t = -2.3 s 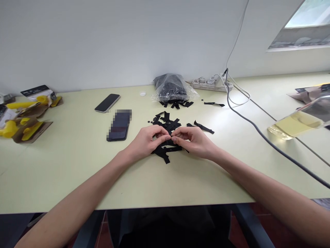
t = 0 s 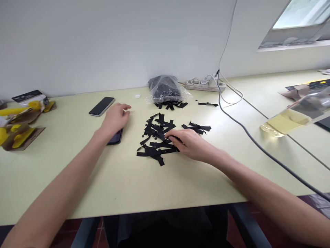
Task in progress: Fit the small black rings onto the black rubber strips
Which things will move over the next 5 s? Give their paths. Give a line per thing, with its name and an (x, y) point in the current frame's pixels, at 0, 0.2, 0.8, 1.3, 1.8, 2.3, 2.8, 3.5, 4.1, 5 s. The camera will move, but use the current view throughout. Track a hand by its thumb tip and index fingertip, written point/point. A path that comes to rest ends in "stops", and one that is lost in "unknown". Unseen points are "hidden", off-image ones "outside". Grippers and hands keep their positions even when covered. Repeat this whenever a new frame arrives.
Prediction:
left hand: (129, 112)/(132, 109) (127, 108)/(128, 108) (163, 130)/(165, 127) (167, 134)/(169, 131) (169, 138)/(171, 130) (166, 137)/(169, 136) (166, 136)/(168, 134) (154, 142)/(157, 144) (156, 145)/(156, 147) (163, 138)/(166, 139)

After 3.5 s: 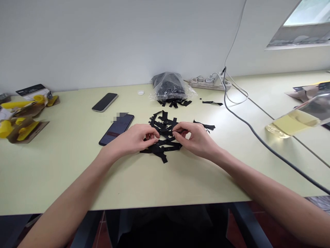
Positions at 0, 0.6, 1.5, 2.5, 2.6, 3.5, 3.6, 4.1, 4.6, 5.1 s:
black rubber strip: (176, 132) (176, 131) (174, 135) (192, 127) (192, 127) hidden hidden hidden hidden hidden
black rubber strip: hidden hidden hidden hidden (173, 129) (173, 141) (175, 140) (174, 134) (179, 129) (178, 133)
left hand: (157, 139)/(160, 141) (159, 142)/(159, 144) (167, 135)/(169, 136) (156, 134)/(149, 137) (153, 132)/(151, 136) (165, 135)/(171, 132) (165, 134)/(169, 134) (166, 135)/(166, 136) (158, 130)/(157, 132) (158, 129)/(158, 133)
right hand: (174, 133)/(173, 136) (175, 132)/(174, 135) (170, 136)/(168, 140) (191, 118)/(193, 113) (181, 125)/(181, 123) (172, 134)/(176, 142) (173, 134)/(176, 142) (170, 134)/(167, 136) (175, 129)/(173, 130) (172, 132)/(170, 134)

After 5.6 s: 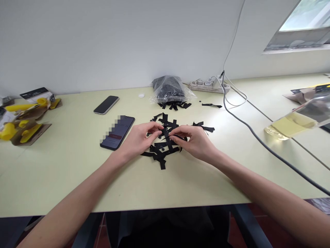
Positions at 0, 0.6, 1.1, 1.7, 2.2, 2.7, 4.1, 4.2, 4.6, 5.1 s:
small black ring: (160, 132) (168, 135) hidden hidden (168, 135) hidden hidden hidden hidden hidden
left hand: (161, 132)/(164, 130) (166, 135)/(172, 132) (169, 139)/(172, 135) (167, 137)/(172, 134) (167, 136)/(170, 129) (159, 135)/(160, 137) (164, 142)/(164, 143) (167, 142)/(167, 142) (168, 138)/(166, 140) (169, 135)/(171, 132)

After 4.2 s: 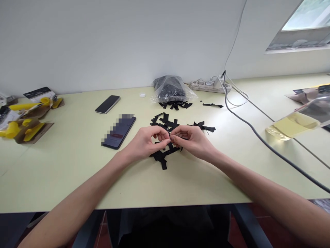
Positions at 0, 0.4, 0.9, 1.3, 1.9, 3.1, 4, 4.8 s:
black rubber strip: (176, 136) (176, 136) (175, 134) (178, 137) (179, 130) (196, 122) stops
black rubber strip: hidden hidden hidden hidden hidden (169, 130) (180, 137) (170, 130)
left hand: (168, 141)/(167, 142) (168, 138)/(167, 139) (170, 135)/(172, 131) (169, 136)/(170, 137) (170, 134)/(167, 136) (161, 130)/(159, 135) (173, 143)/(174, 138) (164, 134)/(171, 131)
right hand: (172, 137)/(170, 141) (171, 137)/(170, 140) (170, 136)/(170, 139) (170, 138)/(170, 140) (174, 136)/(173, 139) (172, 135)/(172, 130) (178, 129)/(167, 126) (173, 137)/(162, 126)

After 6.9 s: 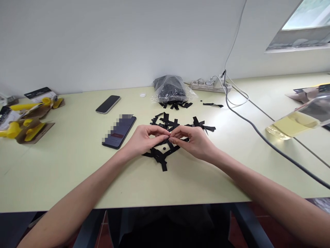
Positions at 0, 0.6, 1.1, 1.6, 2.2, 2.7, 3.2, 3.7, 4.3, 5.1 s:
left hand: (168, 136)/(170, 137) (170, 138)/(172, 136) (175, 141)/(174, 136) (172, 142)/(175, 138) (169, 133)/(172, 132) (169, 134)/(170, 129) (162, 131)/(165, 126) (151, 134)/(150, 138) (151, 134)/(145, 136) (147, 136)/(143, 140)

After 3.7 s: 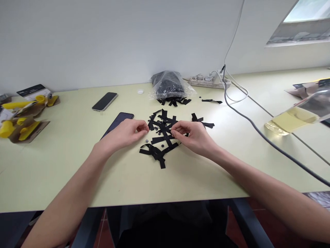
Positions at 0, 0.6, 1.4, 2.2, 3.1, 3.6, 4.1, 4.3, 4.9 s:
black rubber strip: (176, 130) (175, 130) (175, 131) (173, 133) (172, 132) (172, 132) (199, 129) (199, 132) hidden
black rubber strip: hidden hidden hidden hidden hidden hidden (164, 128) (166, 127) (172, 127)
small black ring: hidden hidden (144, 132) (168, 134) (167, 132) hidden hidden hidden hidden
left hand: (148, 131)/(148, 135) (149, 131)/(143, 134) (144, 134)/(141, 137) (167, 135)/(167, 135) (167, 132)/(169, 134) (167, 134)/(167, 136) (158, 130)/(160, 130) (161, 135)/(169, 131) (165, 126)/(165, 129)
right hand: (173, 131)/(172, 136) (172, 132)/(171, 136) (172, 132)/(171, 136) (171, 134)/(170, 138) (170, 134)/(168, 136) (172, 134)/(171, 138) (204, 124)/(205, 126) (193, 118)/(195, 119) (168, 139)/(172, 132)

